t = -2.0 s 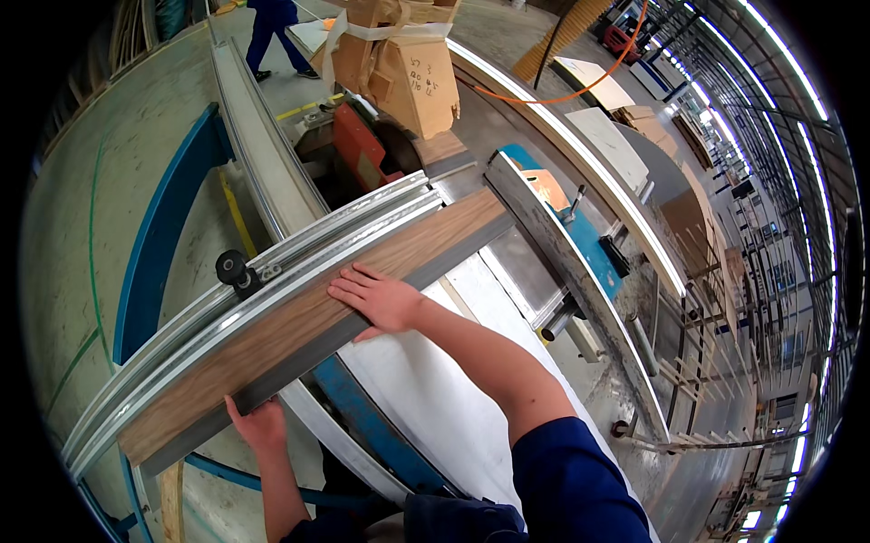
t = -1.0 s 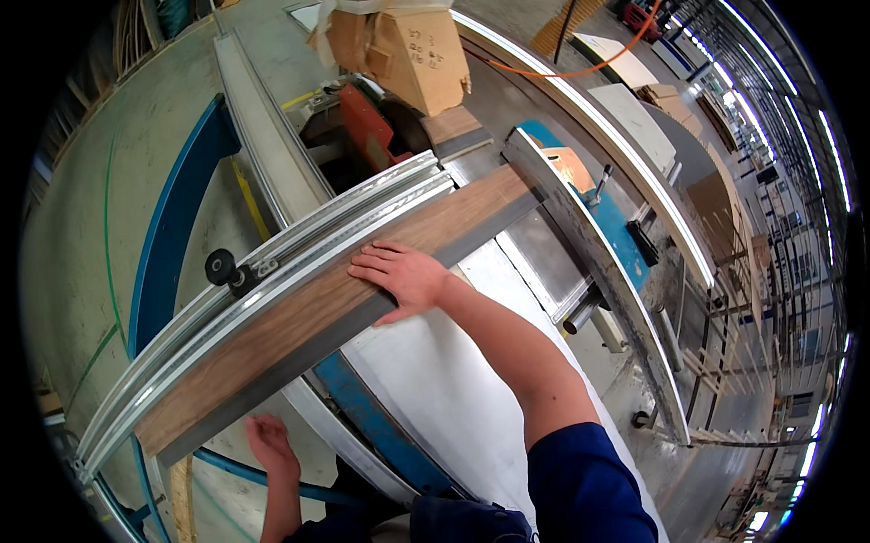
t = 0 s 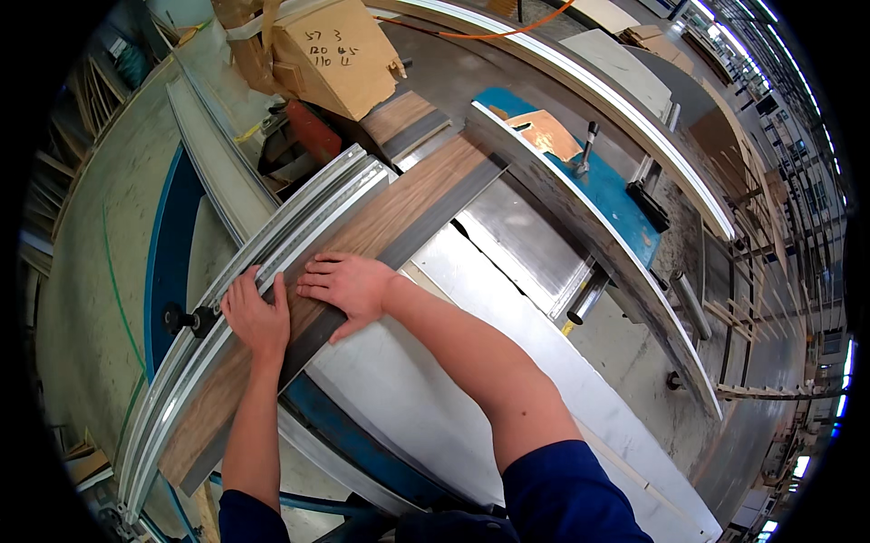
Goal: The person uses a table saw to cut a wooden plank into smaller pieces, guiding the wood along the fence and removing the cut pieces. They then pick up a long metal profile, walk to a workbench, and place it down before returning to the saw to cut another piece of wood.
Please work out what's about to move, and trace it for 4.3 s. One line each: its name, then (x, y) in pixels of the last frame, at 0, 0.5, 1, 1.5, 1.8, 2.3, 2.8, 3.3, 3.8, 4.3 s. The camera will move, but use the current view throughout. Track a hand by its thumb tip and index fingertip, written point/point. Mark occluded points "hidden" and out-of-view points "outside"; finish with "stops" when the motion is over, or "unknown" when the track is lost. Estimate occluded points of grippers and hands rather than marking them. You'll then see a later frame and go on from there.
brown wood-grain plank: (319, 277) (281, 257) (238, 245) (216, 276) (220, 300) (248, 360) (255, 361) (280, 334) (293, 321) (279, 343)
dark grey strip: (343, 304) (304, 280) (260, 272) (238, 301) (243, 326) (271, 389) (284, 388) (306, 363) (318, 351) (304, 369)
sliding saw table with aluminium crosscut fence: (245, 288) (224, 262) (207, 252) (203, 257) (211, 270) (247, 302) (242, 314) (240, 307) stops
left hand: (278, 273)/(257, 267) (252, 242)/(233, 234) (236, 218)/(219, 209) (236, 213)/(221, 208) (245, 230)/(228, 225) (290, 406)/(282, 402) (197, 462)/(205, 442) (209, 440)/(218, 418) (228, 436)/(242, 413) (184, 450)/(182, 450)
right hand: (338, 339)/(302, 286) (304, 307)/(271, 253) (279, 274)/(255, 226) (280, 271)/(256, 225) (297, 289)/(266, 241) (341, 332)/(305, 281) (311, 384)/(276, 335) (319, 376)/(278, 316) (349, 342)/(311, 281) (356, 336)/(316, 276)

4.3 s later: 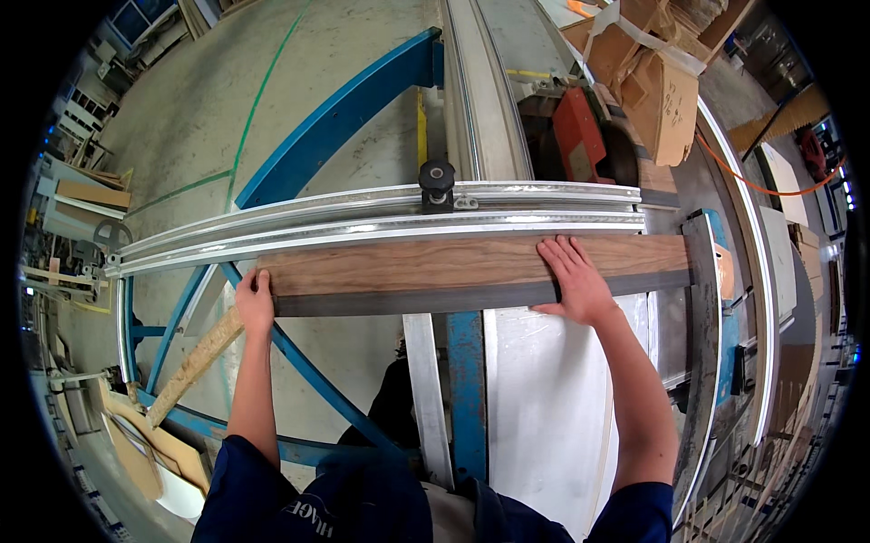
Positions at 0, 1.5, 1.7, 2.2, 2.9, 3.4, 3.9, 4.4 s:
brown wood-grain plank: (469, 263) (413, 266) (411, 261) (519, 260) (547, 235) (529, 194) (481, 168) (456, 185)
dark grey strip: (472, 299) (406, 301) (418, 299) (522, 293) (553, 266) (535, 225) (486, 197) (459, 219)
sliding saw table with aluminium crosscut fence: (438, 210) (438, 210) (438, 210) (438, 210) (460, 186) (453, 149) (438, 130) (437, 145)
left hand: (263, 270)/(255, 269) (285, 292)/(276, 294) (276, 290)/(272, 291) (392, 223)/(380, 212) (424, 192)/(402, 190) (421, 154)/(402, 156) (421, 128)/(405, 127) (417, 142)/(407, 140)
right hand: (535, 308)/(544, 243) (544, 300)/(548, 242) (538, 305)/(542, 245) (532, 304)/(542, 246) (522, 280)/(531, 224) (518, 241)/(525, 187) (518, 210)/(523, 159) (521, 227)/(526, 175)

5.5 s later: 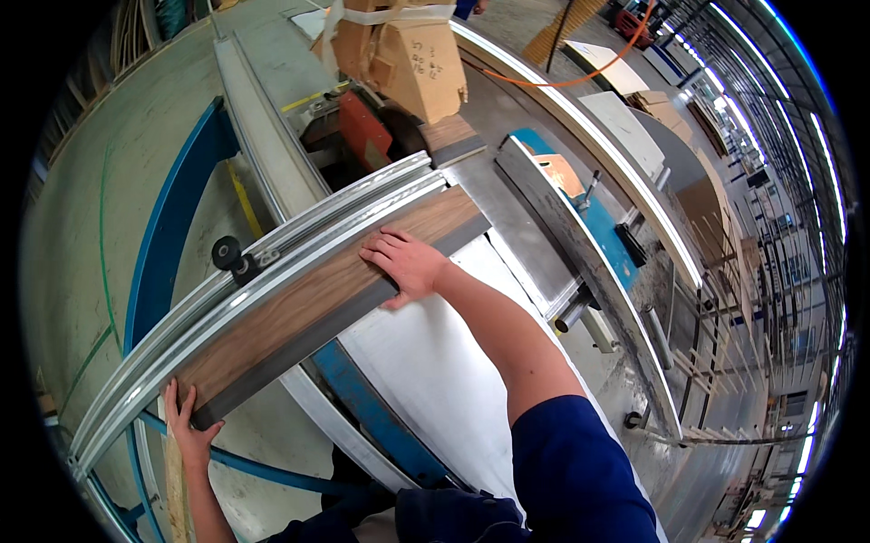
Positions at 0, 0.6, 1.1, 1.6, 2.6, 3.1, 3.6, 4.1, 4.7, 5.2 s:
brown wood-grain plank: (315, 296) (367, 256) (368, 258) (366, 254) (348, 212) (305, 206) (296, 222) (304, 272) (343, 274) (388, 242)
dark grey strip: (334, 324) (383, 286) (386, 285) (383, 284) (365, 237) (322, 230) (314, 244) (330, 296) (365, 299) (407, 271)
sliding saw table with aluminium crosscut fence: (269, 269) (269, 269) (269, 269) (269, 269) (263, 213) (245, 199) (240, 207) (244, 253) (277, 263) (277, 261)
left hand: (222, 428)/(194, 385) (264, 394)/(240, 350) (268, 391)/(245, 349) (281, 320)/(268, 290) (303, 177)/(279, 170) (290, 158)/(268, 151) (289, 163)/(271, 157) (311, 267)/(287, 236) (271, 389)/(248, 350) (328, 346)/(306, 307)
right hand: (386, 303)/(366, 250) (439, 266)/(422, 214) (381, 307)/(359, 249) (381, 309)/(358, 252) (348, 262)/(331, 209) (333, 236)/(317, 187) (340, 243)/(321, 193) (368, 286)/(345, 233) (390, 303)/(367, 247) (444, 267)/(424, 212)

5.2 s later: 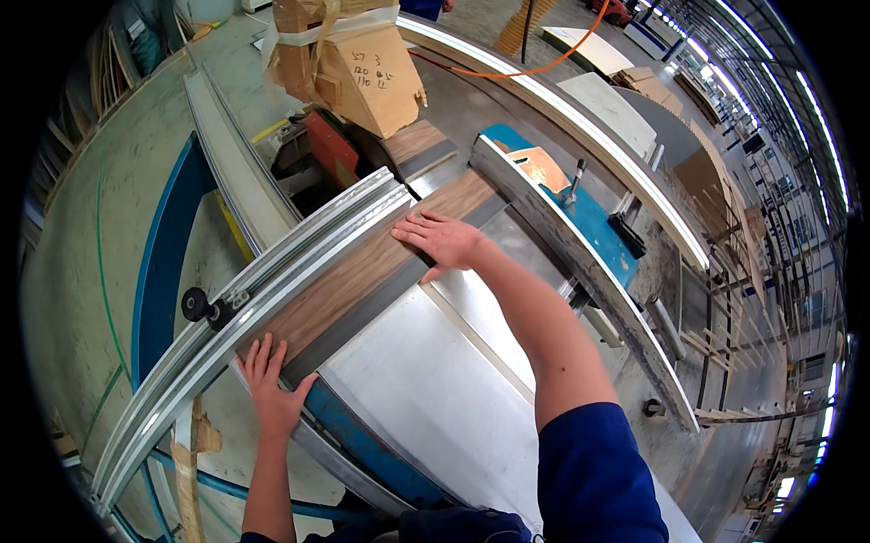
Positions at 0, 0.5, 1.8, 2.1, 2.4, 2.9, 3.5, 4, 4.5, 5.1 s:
brown wood-grain plank: (360, 266) (363, 267) (364, 232) (348, 223) (330, 213) (294, 216) (302, 238) (328, 272) (349, 276) (396, 241)
dark grey strip: (383, 295) (385, 291) (383, 252) (367, 243) (347, 240) (314, 236) (329, 258) (364, 294) (372, 306) (418, 263)
sliding saw table with aluminium crosscut fence: (249, 299) (249, 299) (248, 263) (237, 248) (225, 241) (210, 229) (220, 249) (241, 290) (255, 293) (255, 293)
left hand: (313, 378)/(285, 342) (315, 374)/(288, 339) (271, 224)/(252, 227) (260, 210)/(244, 214) (253, 197)/(238, 200) (247, 185)/(232, 188) (256, 206)/(240, 205) (315, 344)/(295, 306) (315, 374)/(292, 336) (365, 326)/(349, 288)
right hand: (424, 284)/(396, 229) (368, 331)/(341, 269) (341, 311)/(318, 255) (327, 293)/(306, 240) unknown

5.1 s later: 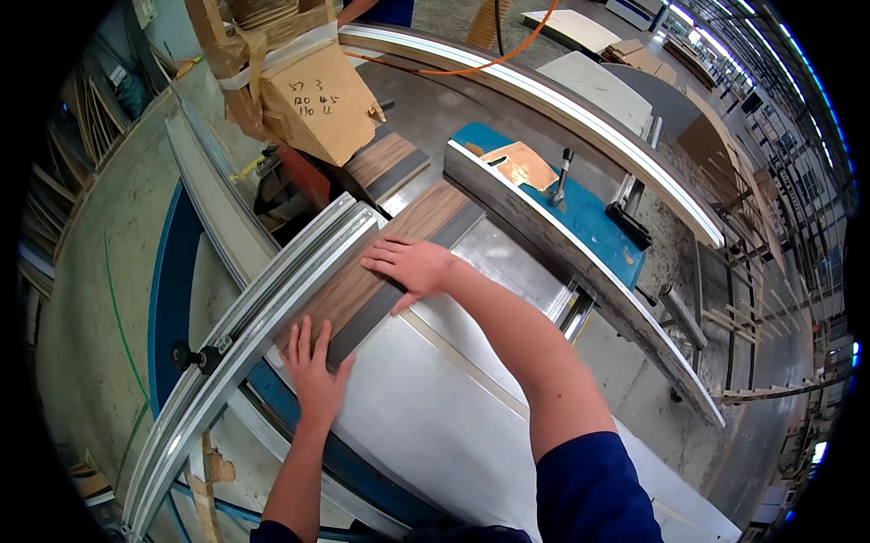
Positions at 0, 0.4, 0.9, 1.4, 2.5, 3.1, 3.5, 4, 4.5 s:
brown wood-grain plank: (371, 269) (379, 259) (377, 261) (380, 264) (343, 233) (301, 234) (293, 239) (309, 267) (350, 288)
dark grey strip: (397, 289) (406, 278) (405, 275) (407, 276) (369, 248) (326, 248) (324, 252) (347, 279) (384, 306)
sliding saw table with aluminium crosscut fence: (238, 339) (238, 339) (238, 339) (238, 339) (221, 294) (205, 281) (197, 295) (208, 320) (235, 344)
left hand: (351, 359)/(328, 323) (360, 348)/(336, 312) (315, 354)/(281, 334) (274, 298)/(256, 284) (248, 234)/(239, 242) (235, 216)/(227, 224) (230, 222)/(224, 229) (243, 245)/(235, 251) (345, 358)/(321, 322)
right hand: (396, 315)/(366, 257) (386, 315)/(364, 260) (331, 318)/(325, 298) (338, 313)/(331, 292) (306, 280)/(300, 262) (289, 255)/(281, 240) (288, 255)/(278, 241) (311, 283)/(297, 266) (347, 316)/(332, 297)

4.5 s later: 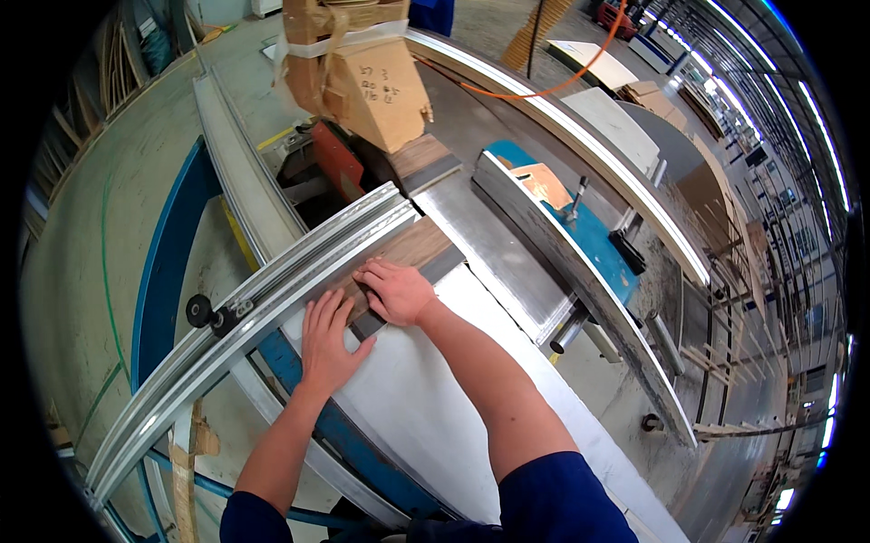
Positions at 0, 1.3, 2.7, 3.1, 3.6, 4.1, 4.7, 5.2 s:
brown wood-grain plank: (381, 269) (411, 257) (451, 230) (449, 231) (446, 231) stops
dark grey strip: (408, 291) (437, 278) (411, 391) stops
left hand: (366, 334)/(349, 296) (397, 327)/(384, 282) (417, 275)/(418, 247) (415, 275)/(408, 235) (412, 273)/(400, 242) (402, 273)/(397, 239) (400, 272)/(396, 235) (395, 288)/(398, 240)
right hand: (372, 295)/(361, 275) (419, 318)/(429, 276) (395, 425)/(384, 398) (420, 268)/(422, 282) (409, 266)/(413, 284) stops

